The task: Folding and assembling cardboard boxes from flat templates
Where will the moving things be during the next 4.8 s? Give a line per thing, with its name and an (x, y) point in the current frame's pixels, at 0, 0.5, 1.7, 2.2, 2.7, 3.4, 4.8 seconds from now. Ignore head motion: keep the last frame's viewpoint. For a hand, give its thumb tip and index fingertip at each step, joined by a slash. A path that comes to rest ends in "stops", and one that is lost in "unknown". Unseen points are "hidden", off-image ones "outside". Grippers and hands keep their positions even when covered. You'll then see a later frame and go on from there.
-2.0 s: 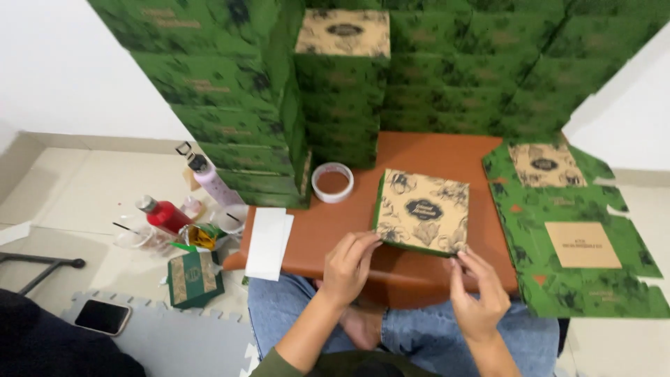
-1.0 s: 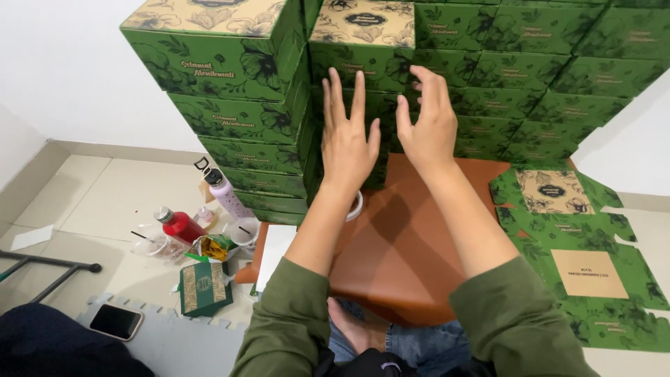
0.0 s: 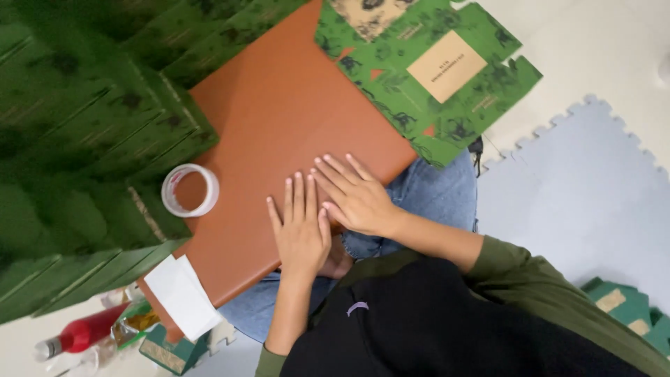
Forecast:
green and tan cardboard box template: (424, 50) (424, 50) (424, 50) (434, 44) (379, 89) (311, 143) (317, 171)
left hand: (324, 211)/(312, 177) (375, 182)/(360, 145) unknown
right hand: (324, 204)/(312, 169) (426, 181)/(420, 142) (431, 169)/(425, 145) (495, 61)/(487, 65) unknown

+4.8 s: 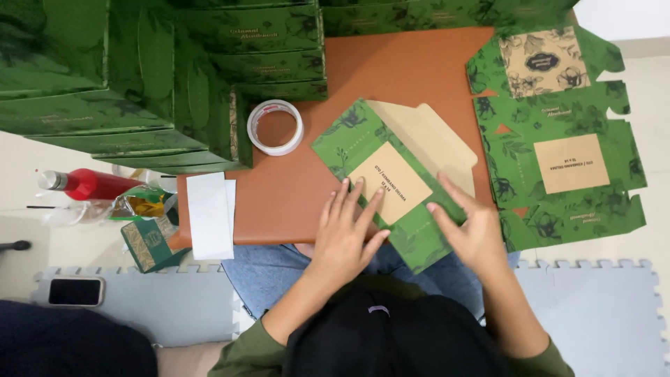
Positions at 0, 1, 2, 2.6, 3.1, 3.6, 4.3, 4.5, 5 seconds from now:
green and tan cardboard box template: (396, 180) (396, 190) (409, 188) (379, 210) (385, 203) (419, 154) (397, 142) (403, 129) (405, 134)
left hand: (387, 231)/(381, 189) (397, 198)/(396, 160) (390, 217)/(394, 212) (358, 256)/(364, 248) (357, 246)/(363, 226) (411, 231)/(419, 199) (398, 211)/(405, 198) (407, 214)/(414, 208) (409, 229)/(423, 219)
right hand: (431, 211)/(437, 178) (416, 168)/(422, 133) (479, 164)/(489, 151) (397, 216)/(398, 167) (453, 246)/(443, 171) (526, 112)/(530, 103) (460, 211)/(455, 188) (465, 210)/(457, 202) (461, 233)/(506, 206)

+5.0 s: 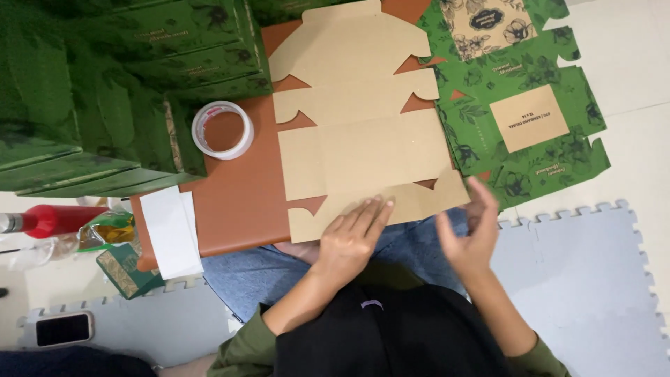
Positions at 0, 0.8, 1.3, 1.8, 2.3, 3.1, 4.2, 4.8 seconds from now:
green and tan cardboard box template: (362, 120) (361, 121) (359, 122) (355, 123) (368, 112) (371, 106) (371, 112) (373, 118)
left hand: (381, 214)/(393, 202) (326, 227)/(327, 215) (352, 215)/(336, 212) (348, 217)/(323, 194) (367, 172)/(340, 135) (345, 106)/(351, 106) (349, 95)/(318, 43) (349, 58)/(346, 26)
right hand: (436, 209)/(472, 175) (413, 207)/(399, 202) (405, 206)/(419, 180) (412, 179)/(386, 153) (398, 142)/(399, 110) (397, 95)/(399, 87) (400, 75)/(385, 40) (386, 54)/(393, 38)

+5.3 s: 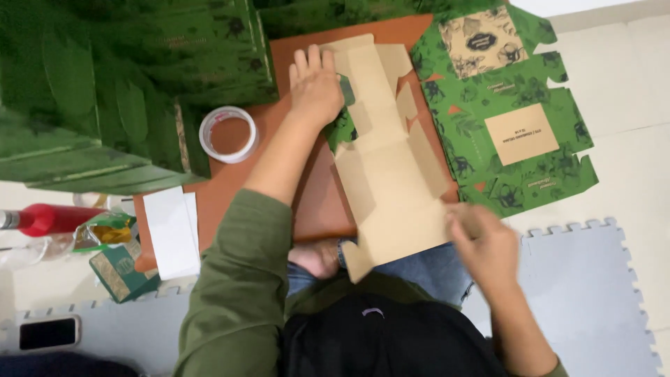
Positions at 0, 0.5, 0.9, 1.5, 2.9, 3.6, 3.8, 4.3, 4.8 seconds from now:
green and tan cardboard box template: (382, 155) (367, 169) (354, 167) (351, 167) (338, 164) (317, 186) (322, 181) (329, 171) (329, 167)
left hand: (331, 80)/(326, 59) (275, 193)/(268, 192) (358, 238)/(361, 209) (395, 209)/(393, 211) (350, 284)/(343, 257) (309, 282)/(308, 281) (305, 268)/(301, 284) (307, 256)/(304, 267) (305, 246)/(300, 234)
right hand: (455, 217)/(468, 207) (460, 112)/(462, 91) (509, 191)/(481, 159) (452, 205)/(449, 205) (358, 272)/(355, 270) (335, 253)/(334, 236) (338, 232)/(338, 227) (337, 225)/(335, 229) (391, 217)/(377, 196)

